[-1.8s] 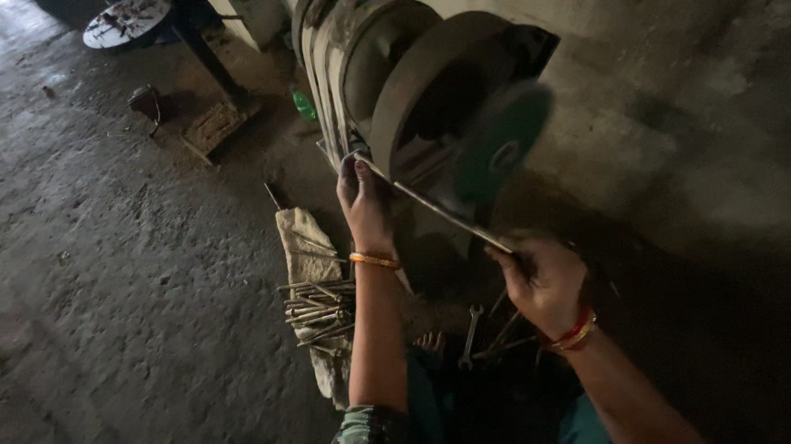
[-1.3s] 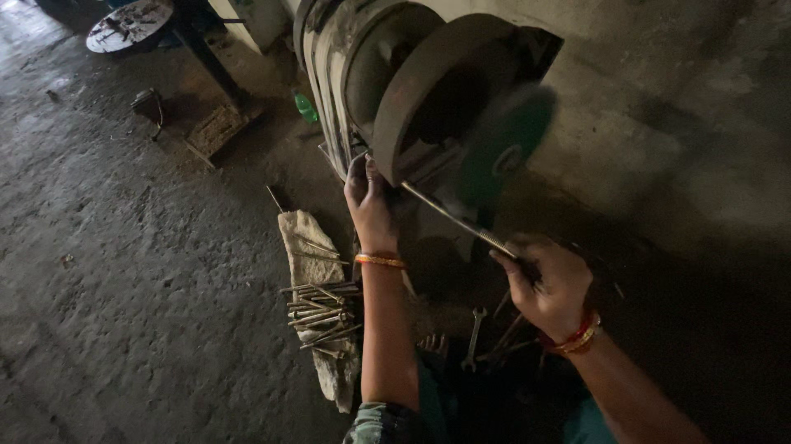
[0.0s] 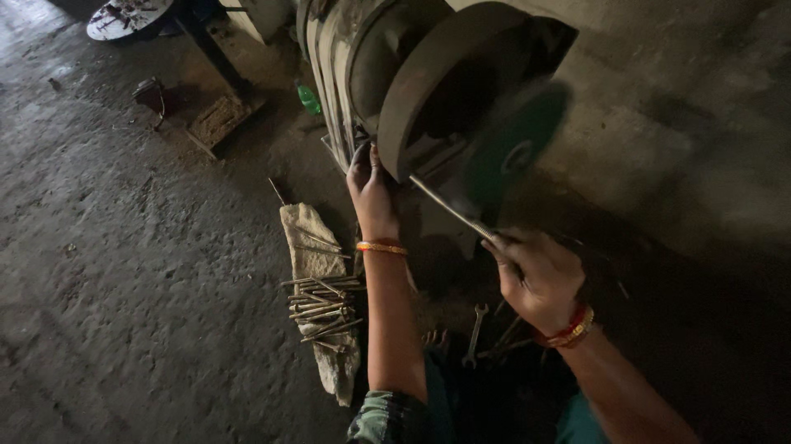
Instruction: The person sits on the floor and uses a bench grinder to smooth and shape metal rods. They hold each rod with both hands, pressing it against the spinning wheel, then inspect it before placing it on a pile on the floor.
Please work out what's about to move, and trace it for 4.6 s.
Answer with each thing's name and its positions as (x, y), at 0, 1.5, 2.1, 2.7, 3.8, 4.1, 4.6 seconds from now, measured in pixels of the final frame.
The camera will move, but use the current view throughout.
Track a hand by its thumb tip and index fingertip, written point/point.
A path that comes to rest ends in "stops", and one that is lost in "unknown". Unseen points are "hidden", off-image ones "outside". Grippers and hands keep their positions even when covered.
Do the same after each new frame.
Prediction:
long thin metal rod: (445, 203) (441, 202) (449, 202) (443, 204) (453, 211) (455, 208) (463, 208)
left hand: (370, 149)/(375, 139) (379, 157)/(369, 143) (395, 161)/(380, 145) (376, 156)/(368, 143) (398, 160)/(387, 143) (400, 155)/(391, 140) (410, 155)/(401, 144)
right hand: (495, 242)/(501, 243) (498, 253)/(507, 254) (500, 260)/(519, 255) (483, 252)/(505, 238) (494, 269)/(529, 258) (494, 275)/(532, 265) (502, 280)/(540, 272)

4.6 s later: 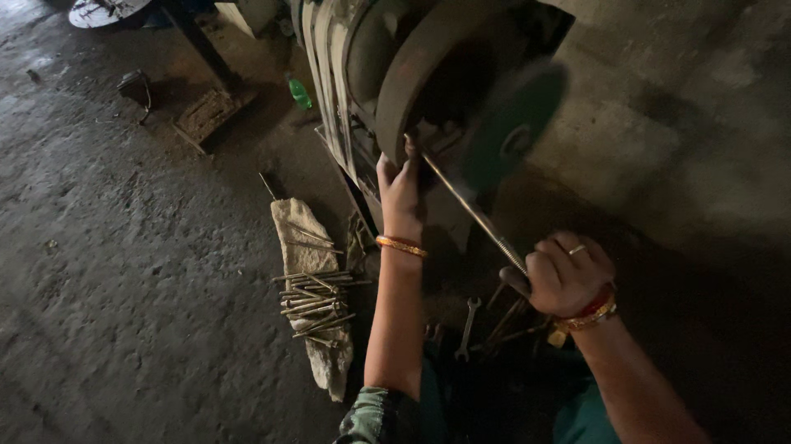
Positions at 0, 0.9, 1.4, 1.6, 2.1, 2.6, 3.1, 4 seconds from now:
long thin metal rod: (463, 201) (451, 194) (442, 191) stops
left hand: (410, 148)/(401, 137) (385, 153)/(372, 140) (373, 146)/(370, 135) (383, 155)/(369, 146) (376, 146)/(369, 138) (381, 149)/(374, 138) (375, 146)/(373, 139) (379, 149)/(380, 142)
right hand: (504, 272)/(541, 263) (483, 252)/(522, 244) (477, 236)/(515, 239) (483, 245)/(520, 236) (478, 240)/(516, 243) (477, 238)/(514, 232) (485, 216)/(515, 222) (487, 232)/(500, 222)

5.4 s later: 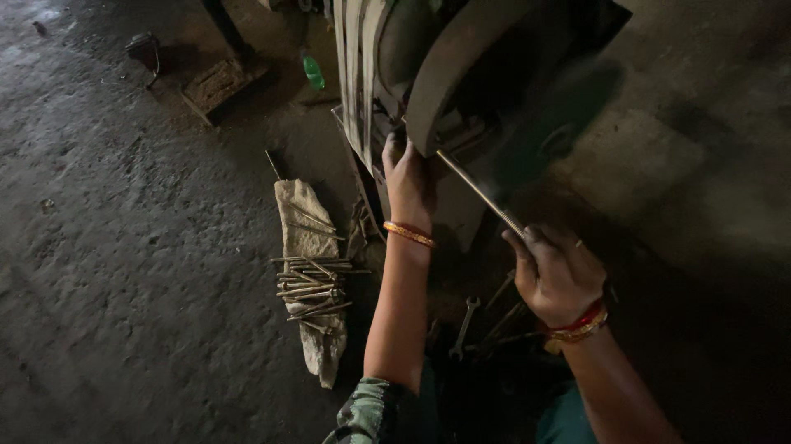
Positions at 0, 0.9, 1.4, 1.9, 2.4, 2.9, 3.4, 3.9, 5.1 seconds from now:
long thin metal rod: (468, 181) (470, 181) (478, 187) (499, 197) (496, 197) (510, 202) (488, 194) (538, 303) (337, 326)
left hand: (409, 135)/(404, 124) (406, 133)/(400, 120) (418, 141)/(404, 125) (442, 143)/(423, 124) (434, 148)/(413, 127) (456, 139)/(453, 131) (425, 145)/(411, 122) (447, 251)/(449, 229) (356, 308)/(370, 312)
right hand: (511, 234)/(529, 231) (507, 227)/(530, 218) (517, 241)/(543, 232) (544, 251)/(567, 246) (539, 248)/(564, 243) (557, 260)/(580, 252) (532, 246)/(547, 245) (630, 359)/(661, 340) outside

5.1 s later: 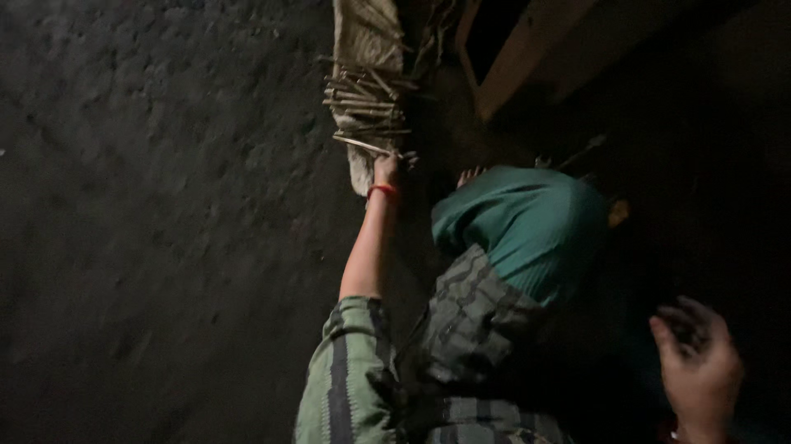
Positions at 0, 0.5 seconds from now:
long thin metal rod: (371, 147) (377, 108)
left hand: (394, 130)/(408, 138) (468, 176)/(469, 174)
right hand: (659, 316)/(688, 309) (631, 358)/(662, 354)

